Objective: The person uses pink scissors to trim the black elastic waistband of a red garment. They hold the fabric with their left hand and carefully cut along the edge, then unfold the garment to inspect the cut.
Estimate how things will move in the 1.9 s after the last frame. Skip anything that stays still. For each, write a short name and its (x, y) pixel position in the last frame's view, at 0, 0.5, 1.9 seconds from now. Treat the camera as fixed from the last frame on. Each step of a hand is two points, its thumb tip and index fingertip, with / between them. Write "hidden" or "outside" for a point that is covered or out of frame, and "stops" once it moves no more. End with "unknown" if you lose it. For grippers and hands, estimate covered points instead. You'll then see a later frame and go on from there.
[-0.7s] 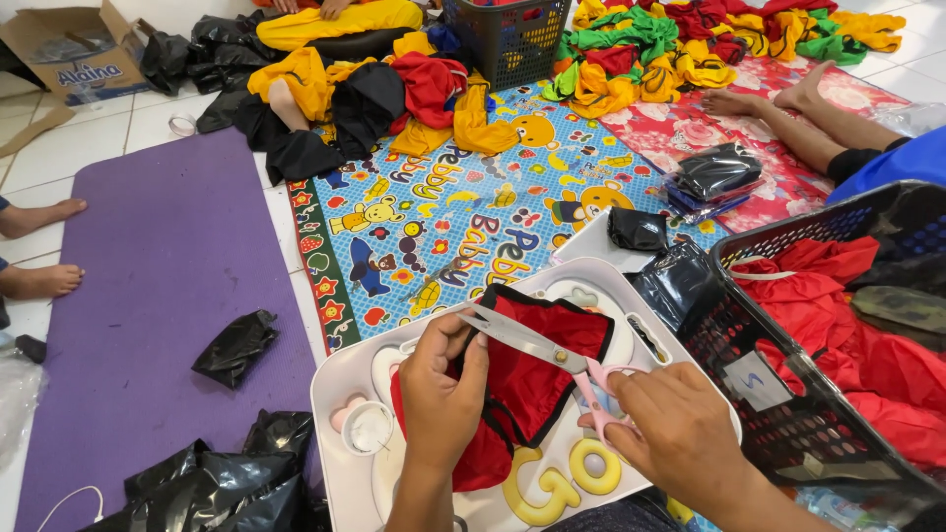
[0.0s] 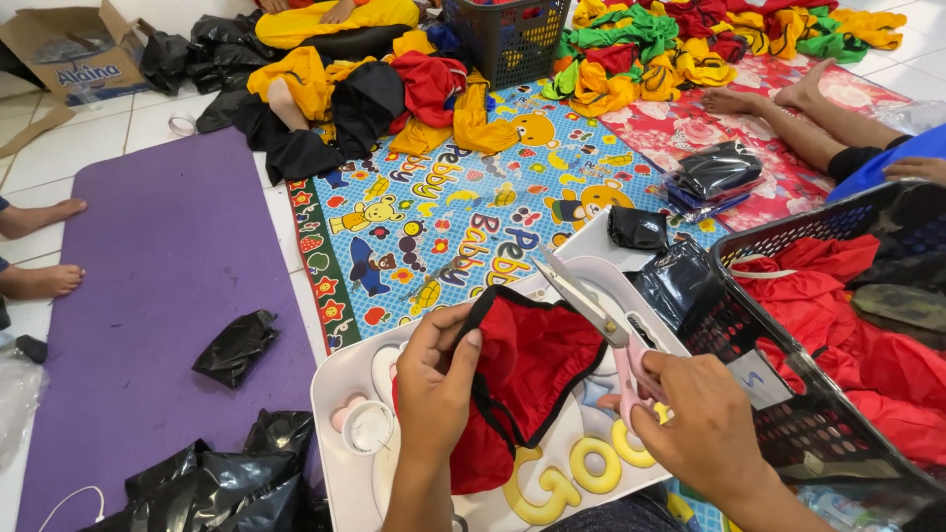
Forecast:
pink-handled scissors: (612, 330) (589, 344) (587, 357)
left hand: (477, 339)/(477, 310) (469, 341)/(473, 313) (486, 347)/(485, 328)
right hand: (634, 400)/(643, 365) (628, 412)/(633, 376) (636, 412)/(631, 386)

